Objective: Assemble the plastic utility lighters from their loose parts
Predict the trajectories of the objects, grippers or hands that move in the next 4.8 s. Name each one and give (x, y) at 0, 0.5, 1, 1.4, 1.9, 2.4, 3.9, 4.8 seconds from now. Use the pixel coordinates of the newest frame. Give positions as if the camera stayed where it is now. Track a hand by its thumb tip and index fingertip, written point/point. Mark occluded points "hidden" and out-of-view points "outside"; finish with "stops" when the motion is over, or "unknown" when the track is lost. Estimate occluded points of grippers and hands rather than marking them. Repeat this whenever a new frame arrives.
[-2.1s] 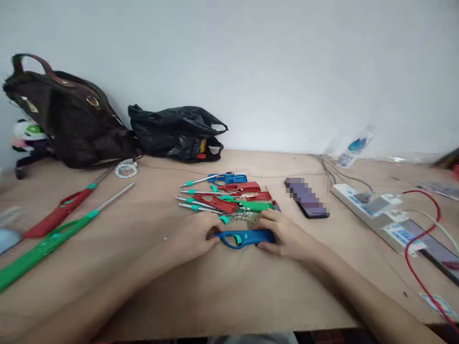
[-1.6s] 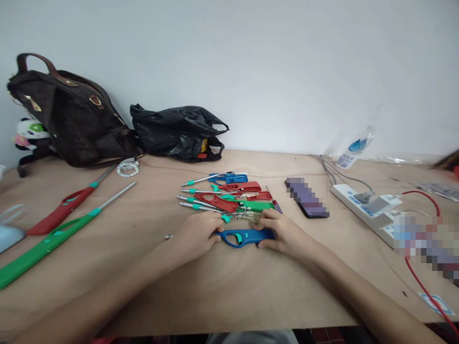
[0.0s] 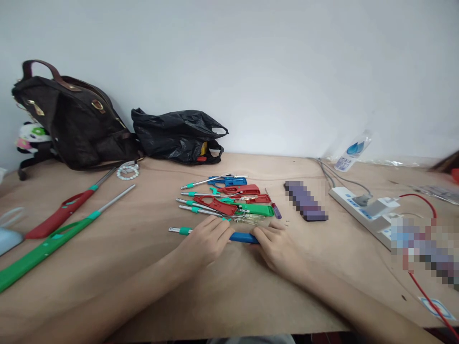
blue utility lighter: (234, 237) (240, 243) (251, 219) (251, 220) (240, 239) (240, 244) (214, 243) (213, 243)
left hand: (231, 234)/(229, 238) (238, 244)/(241, 241) (217, 211)/(220, 196) (214, 208)/(219, 201) (237, 237)/(233, 236) (233, 239)/(237, 244) (235, 244)/(241, 248) (233, 244)/(240, 250)
right hand: (257, 241)/(255, 245) (257, 246)/(253, 252) (273, 230)/(266, 230) (270, 231)/(264, 230) (260, 241)/(256, 247) (255, 245)/(252, 252) (294, 219)/(287, 222) (247, 233)/(249, 239)

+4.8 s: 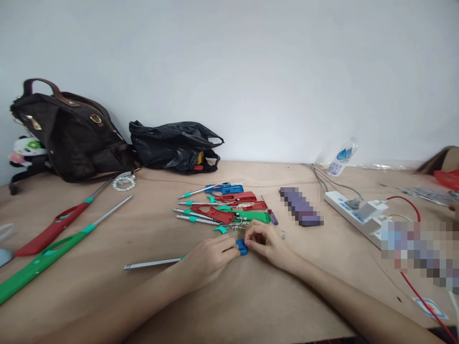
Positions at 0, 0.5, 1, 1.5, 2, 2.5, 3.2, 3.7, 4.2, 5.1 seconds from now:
small purple-handled screwdriver: (272, 215) (272, 215) (272, 215) (272, 215) (272, 215) (272, 215) (279, 211) (282, 196) (267, 215) (263, 219)
right hand: (245, 241)/(247, 247) (242, 241)/(245, 247) (242, 242)/(244, 247) (247, 243)/(246, 248) (244, 242)/(244, 247) (275, 210)/(279, 213) (282, 212)/(287, 216) (290, 194)/(289, 192) (273, 211)/(270, 209) (261, 220)/(259, 213)

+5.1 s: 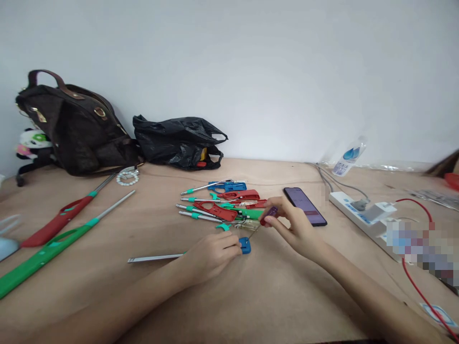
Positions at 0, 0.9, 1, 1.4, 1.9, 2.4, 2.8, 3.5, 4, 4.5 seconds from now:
small purple-handled screwdriver: (267, 218) (253, 218) (252, 216) (252, 221) (251, 222) (252, 225) (251, 226) (250, 226) (248, 226) hidden
right hand: (265, 218)/(263, 211) (245, 217)/(258, 217) (244, 219)/(248, 217) (252, 220)/(248, 221) (249, 223)/(250, 222) (245, 222)/(253, 220) (244, 223)/(250, 224) (252, 228)/(239, 232) (248, 224)/(242, 227) (246, 224)/(242, 228)

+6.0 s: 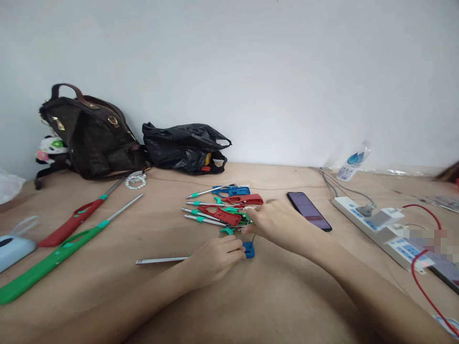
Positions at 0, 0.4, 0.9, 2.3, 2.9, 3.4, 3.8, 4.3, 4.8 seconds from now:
right hand: (248, 228)/(255, 225) (263, 226)/(257, 233) (261, 228)/(256, 234) (258, 231)/(254, 233) (252, 231)/(260, 227) (254, 233)/(255, 234) (252, 226)/(256, 232) (249, 234)/(251, 234) (250, 225)/(254, 232)

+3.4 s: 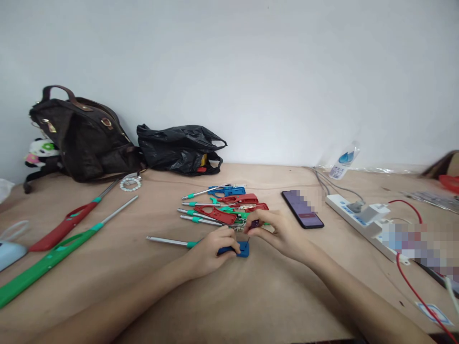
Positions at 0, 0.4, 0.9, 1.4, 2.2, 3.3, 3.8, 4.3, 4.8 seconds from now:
blue utility lighter: (219, 247) (219, 248) (221, 247) (220, 249) (220, 246) (208, 240) (214, 241) stops
small purple-handled screwdriver: (254, 226) (254, 225) (251, 226) (253, 222) (270, 206) hidden hidden hidden hidden
green lighter casing half: (244, 217) (244, 217) (244, 217) (244, 217) (244, 217) (254, 214) stops
left hand: (239, 251)/(240, 257) (238, 250)/(239, 256) (239, 251)/(240, 255) (238, 250)/(239, 256) (234, 254)/(239, 260) (219, 248)/(227, 254) (218, 231)/(228, 231) (219, 232)/(228, 231) (219, 230)/(229, 214)
right hand: (248, 231)/(249, 231) (246, 224)/(250, 230) (244, 232)/(245, 233) (245, 223)/(249, 230) (273, 208)/(267, 207) (264, 220)/(257, 209) (263, 219)/(256, 213) (262, 222)/(256, 219) (263, 218)/(256, 214)

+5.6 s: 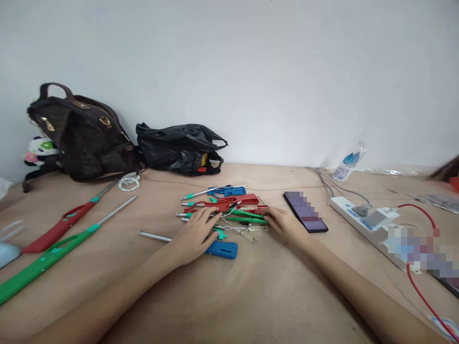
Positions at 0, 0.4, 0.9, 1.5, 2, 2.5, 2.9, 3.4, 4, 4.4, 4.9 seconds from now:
green lighter casing half: (248, 219) (250, 220) (251, 218) (255, 235) (253, 241) stops
metal lighter nozzle with wired inner parts: (204, 224) (204, 224) (204, 224) (204, 224) (204, 224) (218, 226) (221, 223) (224, 219) (224, 220) (224, 219) (226, 228)
left hand: (218, 231)/(225, 217) (217, 230)/(225, 221) (214, 235)/(224, 229) (210, 236)/(226, 220) (211, 245)/(226, 236) (208, 225)/(211, 228) (213, 222)/(217, 225) (211, 220)/(221, 222) (212, 219)/(221, 221) (211, 220)/(221, 220) (215, 225)/(224, 229)
right hand: (265, 217)/(259, 214) (266, 215)/(264, 216) (267, 219)/(264, 220) (265, 238)/(267, 241) (263, 251)/(266, 253) (261, 229)/(258, 231) (259, 226)/(255, 227) (271, 226)/(267, 226) (269, 223)/(268, 231) (264, 229)/(263, 236) (263, 227)/(261, 226)

